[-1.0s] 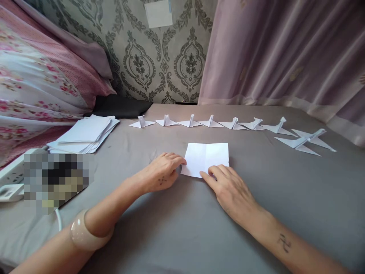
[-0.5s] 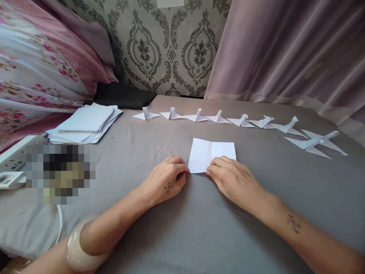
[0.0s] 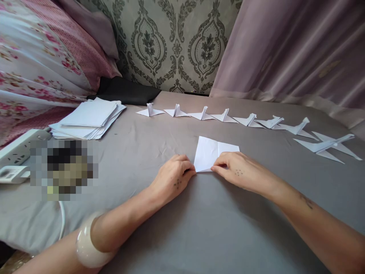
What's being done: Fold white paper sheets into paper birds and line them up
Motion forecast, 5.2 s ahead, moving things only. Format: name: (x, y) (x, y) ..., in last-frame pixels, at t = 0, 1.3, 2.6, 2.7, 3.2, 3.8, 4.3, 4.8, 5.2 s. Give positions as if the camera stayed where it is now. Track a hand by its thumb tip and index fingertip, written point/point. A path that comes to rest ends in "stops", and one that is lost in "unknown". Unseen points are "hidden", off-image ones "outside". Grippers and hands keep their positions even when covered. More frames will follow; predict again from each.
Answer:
left hand: (193, 170)/(195, 176) (194, 171)/(202, 177) (214, 185)/(216, 171) (215, 185)/(216, 170) (216, 184)/(216, 170) (215, 183)/(216, 171) (215, 184)/(217, 172) (212, 185)/(218, 171) (211, 186)/(215, 171)
right hand: (215, 167)/(215, 173) (215, 168)/(221, 171) (234, 167)/(234, 167) (236, 168)/(235, 168) (232, 160)/(229, 165) (234, 153)/(226, 150) (234, 173)/(219, 167) (235, 180)/(221, 179) (235, 182)/(220, 177)

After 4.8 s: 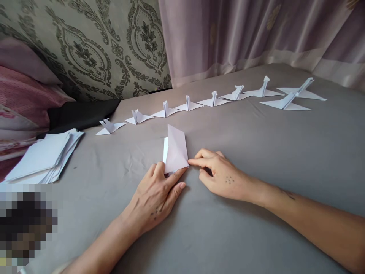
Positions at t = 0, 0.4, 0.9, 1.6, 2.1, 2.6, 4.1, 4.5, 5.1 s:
left hand: (182, 185)/(188, 166) (181, 187)/(185, 168) (184, 186)/(188, 166) (180, 187)/(185, 169) (181, 188)/(183, 168) (178, 189)/(180, 170) (166, 172)/(162, 153) (165, 170)/(164, 164) (162, 169)/(165, 171)
right hand: (205, 170)/(191, 174) (205, 173)/(190, 173) (205, 171)/(190, 169) (195, 168)/(188, 167) (190, 166)/(194, 171) (187, 167)/(191, 171) (204, 170)/(193, 173) (205, 170)/(189, 170) (204, 168)/(187, 167)

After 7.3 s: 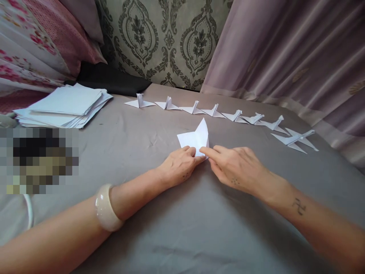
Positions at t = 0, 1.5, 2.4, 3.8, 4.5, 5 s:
left hand: (196, 162)/(202, 160) (196, 162)/(203, 162) (194, 166)/(208, 157) (195, 162)/(209, 158) (198, 166)/(203, 166) (201, 158)/(196, 163)
right hand: (216, 160)/(207, 156) (213, 158)/(211, 159) (215, 152)/(212, 158) (220, 161)/(208, 157) stops

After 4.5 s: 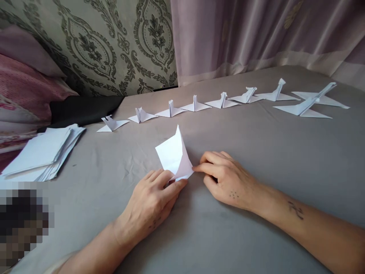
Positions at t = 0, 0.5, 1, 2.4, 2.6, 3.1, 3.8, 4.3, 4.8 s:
left hand: (177, 188)/(185, 184) (178, 178)/(174, 186) (186, 181)/(185, 187) (179, 175)/(173, 184) (177, 174)/(171, 183) (177, 175)/(171, 182) (159, 160)/(163, 173) (164, 180)/(163, 183) (159, 181)/(162, 183)
right hand: (210, 173)/(195, 174) (209, 172)/(194, 172) (208, 174)/(194, 173) (204, 182)/(193, 182) (203, 183)/(190, 179) (202, 182)/(189, 177) (192, 191)/(186, 183) (192, 191)/(183, 181) (180, 201)/(176, 179)

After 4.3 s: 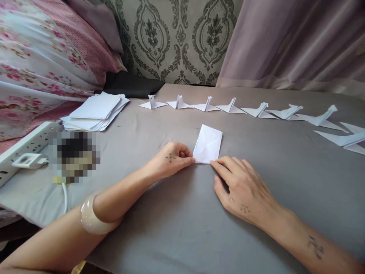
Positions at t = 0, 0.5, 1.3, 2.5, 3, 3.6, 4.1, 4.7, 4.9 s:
creased white paper sheet: (208, 145) (207, 145) (202, 145) (208, 145) (214, 144) (220, 147) (210, 149) stops
left hand: (195, 160)/(192, 163) (191, 159)/(191, 163) (184, 151)/(187, 153) (187, 147)/(195, 146) (196, 162)/(222, 160) (191, 161)/(215, 156) (212, 171)/(222, 166) (218, 174)/(220, 173) (217, 174)/(214, 176)
right hand: (219, 177)/(210, 167) (209, 180)/(206, 163) (177, 182)/(189, 160) (234, 176)/(225, 167) (233, 176)/(235, 153) (246, 159)/(241, 149) (249, 168)/(237, 166) (240, 180)/(232, 176) (238, 180)/(234, 180)

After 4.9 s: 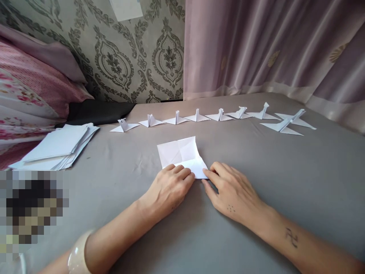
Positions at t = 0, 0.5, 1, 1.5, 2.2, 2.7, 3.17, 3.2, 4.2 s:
left hand: (191, 180)/(190, 183) (195, 171)/(188, 179) (195, 172)/(192, 178) (195, 180)/(199, 184) (203, 166)/(199, 172) (202, 167)/(198, 173) (202, 167)/(198, 173) (202, 167)/(198, 173) (187, 166)/(182, 170)
right hand: (209, 180)/(208, 181) (218, 176)/(210, 180) (215, 177)/(210, 180) (225, 175)/(215, 173) (217, 172)/(214, 177) (218, 172)/(216, 178) (220, 172)/(220, 177) (220, 172)/(220, 176) (212, 180)/(204, 180)

